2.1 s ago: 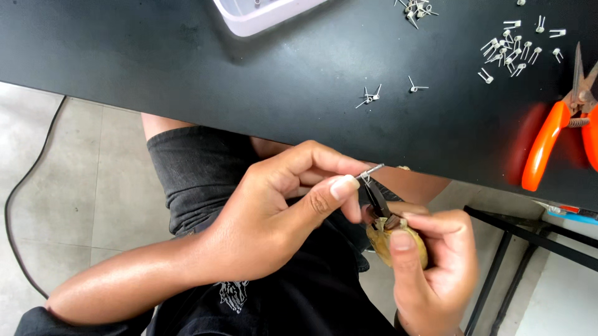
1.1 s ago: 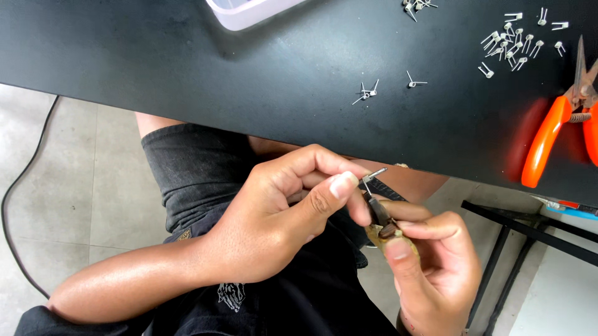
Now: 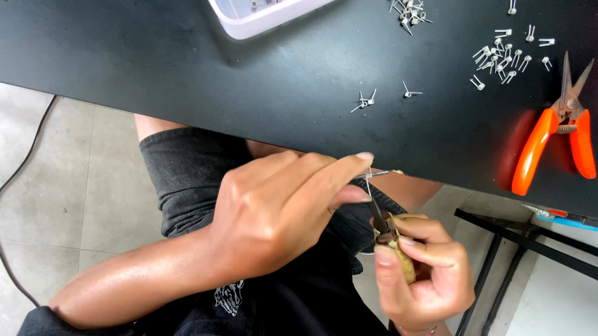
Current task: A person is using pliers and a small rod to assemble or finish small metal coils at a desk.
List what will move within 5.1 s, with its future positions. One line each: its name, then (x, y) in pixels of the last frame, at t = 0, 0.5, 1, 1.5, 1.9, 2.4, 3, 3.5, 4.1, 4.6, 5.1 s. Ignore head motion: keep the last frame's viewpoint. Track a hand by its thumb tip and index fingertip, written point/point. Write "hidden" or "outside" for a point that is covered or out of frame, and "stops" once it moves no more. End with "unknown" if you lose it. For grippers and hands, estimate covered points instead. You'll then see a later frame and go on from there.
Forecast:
yellow-handled pliers: (388, 237) (388, 237) (397, 237) (397, 232) (400, 236) (398, 229) (402, 233) (405, 235) (405, 244) (403, 249) (425, 255)
small red and black screwdriver: (366, 175) (366, 173) (370, 193) (371, 191) (387, 192) (374, 184) (382, 186) (353, 186) (356, 185) (391, 193) (397, 245)
small metal coil spring: (368, 175) (363, 175) (378, 191) (377, 191) (386, 190) (378, 183) (385, 184) (394, 188) (392, 193) (386, 195) (402, 245)
left hand: (369, 190)/(363, 161) (349, 165)/(359, 167) (363, 194)/(369, 147) (355, 183)/(372, 207) (387, 206)/(378, 185) (361, 173)/(367, 213) (367, 186)/(396, 177) (388, 197)/(399, 172) (385, 190)/(384, 186) (347, 191)/(370, 188) (393, 266)/(384, 238)
right hand: (384, 250)/(407, 249) (381, 248)/(406, 251) (396, 251)/(419, 243) (393, 248)/(418, 244) (401, 250)/(424, 246) (394, 244)/(417, 241) (398, 245)/(423, 246) (400, 249)/(426, 246) (405, 258)/(429, 257) (410, 259)/(427, 258) (443, 265)/(447, 250)

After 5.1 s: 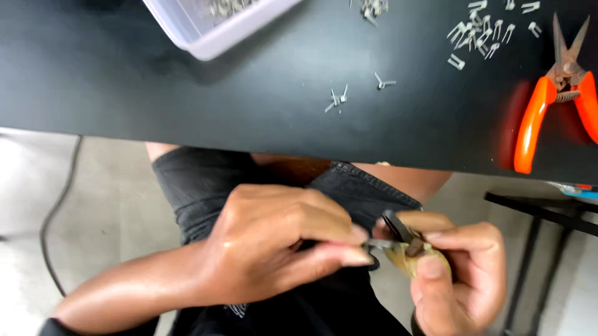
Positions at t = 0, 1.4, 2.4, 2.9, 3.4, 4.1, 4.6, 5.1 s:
yellow-handled pliers: (414, 250) (396, 268) (389, 253) (384, 248) (378, 255) (381, 266) (437, 302) (395, 287)
small red and black screwdriver: (366, 245) (340, 271) (295, 206) (311, 196) (360, 199) (306, 215) (307, 273) (324, 254)
small metal coil spring: (372, 244) hidden (356, 223) (359, 218) (363, 212) hidden hidden hidden
left hand: (364, 265)/(353, 238) (328, 252)/(341, 257) (339, 212)/(338, 219) (342, 198)/(323, 207) (343, 198)/(343, 212) (344, 220)/(342, 230) outside/(355, 286) outside/(342, 275)
right hand: (431, 259)/(437, 243) (398, 292)/(402, 262) (401, 266)/(412, 259) (390, 266)/(411, 252) (382, 272)/(407, 259) (400, 271)/(406, 257) outside/(404, 285) (375, 303)/(397, 311)

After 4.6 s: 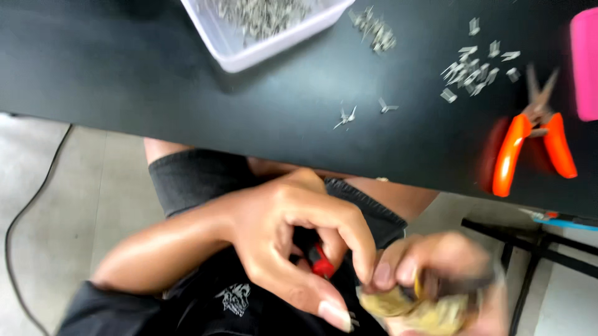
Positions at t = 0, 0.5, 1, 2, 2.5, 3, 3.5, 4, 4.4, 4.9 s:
yellow-handled pliers: (430, 301) (391, 289) (415, 321) (423, 300) (415, 271) (369, 234) stops
small red and black screwdriver: (321, 264) (339, 246) (341, 243) (340, 238) (316, 232) (340, 222) (386, 173) (406, 150) (405, 147) (411, 133)
orange-handled snips: (536, 120) (536, 120) (536, 120) (536, 120) (536, 120) (536, 120) outside (456, 186) (455, 182) (450, 172)
small metal coil spring: hidden hidden hidden hidden (381, 261) (415, 231) (465, 175) (485, 141) (481, 140) (489, 124)
left hand: (340, 323)/(365, 277) (313, 320)/(350, 270) (370, 288)/(380, 280) (370, 270)/(388, 272) (364, 252)/(376, 251) (396, 206)/(397, 221) (442, 168)/(445, 170) (438, 119)/(464, 145) (429, 123)/(464, 142) (455, 110)/(470, 122)
right hand: outside/(402, 283) (373, 301)/(394, 307) (396, 307)/(435, 335) (377, 283)/(404, 274) (435, 259)/(406, 247) (498, 204)/(486, 199) (580, 163)/outside (444, 237)/(463, 181) (442, 232)/(455, 178) (454, 208)/(454, 154)

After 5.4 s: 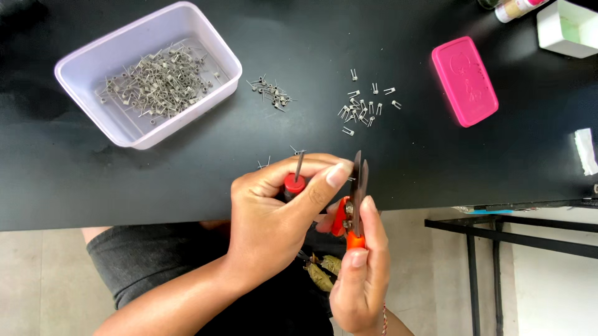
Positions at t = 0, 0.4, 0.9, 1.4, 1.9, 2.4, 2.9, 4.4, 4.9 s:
small red and black screwdriver: (294, 184) (289, 184) (289, 186) (289, 187) (279, 178) (261, 201) (199, 241) (261, 278) (241, 247)
orange-handled snips: (353, 213) (350, 215) (352, 221) (352, 218) (379, 211) (419, 149) stops
small metal coil spring: (350, 178) (352, 183) (356, 186) (356, 185) (341, 177) (345, 154) (350, 130) stops
small metal coil spring: (297, 152) (297, 152) (297, 152) (297, 152) (297, 152) (297, 152) (297, 152) (297, 152) (296, 220)
left hand: (338, 168)/(346, 184) (333, 167)/(335, 195) (333, 170)/(335, 196) (334, 168)/(325, 203) (325, 163)/(322, 179) (239, 211)/(265, 199) (226, 208)/(238, 190) (283, 278)/(292, 275) (256, 255)/(254, 241)
right hand: (359, 252)/(367, 203) (354, 257)/(364, 214) (355, 259)/(368, 216) (353, 257)/(365, 213) (382, 241)/(397, 194) (410, 161)/(435, 129) (295, 221)/(283, 211) (294, 155)/(304, 160) (297, 222)/(292, 222)

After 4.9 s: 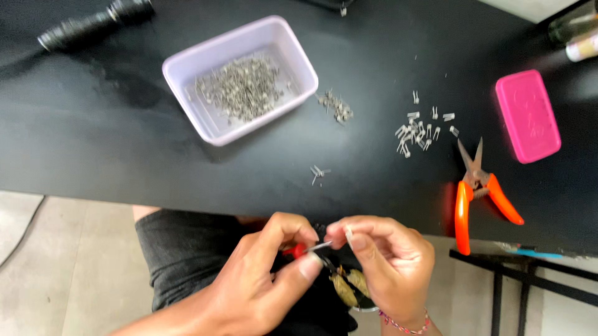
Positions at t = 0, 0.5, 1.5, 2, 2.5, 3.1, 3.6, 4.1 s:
yellow-handled pliers: (347, 283) (347, 283) (342, 280) (365, 268) (361, 266) (358, 276) stops
small red and black screwdriver: (298, 250) (309, 273) (342, 231) (334, 221) (336, 222) (327, 228) (332, 236) (334, 232)
small metal coil spring: (347, 231) (356, 270) (343, 232) (336, 222) (337, 225) (328, 228) (335, 238) (336, 235)
left hand: (313, 259)/(309, 246) (326, 277)/(327, 275) (332, 233)/(339, 239) (324, 226)/(330, 225) (324, 228)/(328, 229) (312, 232)/(320, 217) (319, 245)/(334, 240) (320, 241)/(334, 236)
right hand: (352, 235)/(345, 233) (363, 270)/(355, 266) (339, 290)/(345, 267) (374, 280)/(381, 270) (359, 277)/(374, 272) (358, 290)/(370, 282) (363, 291)/(378, 284) (362, 289)/(377, 282)

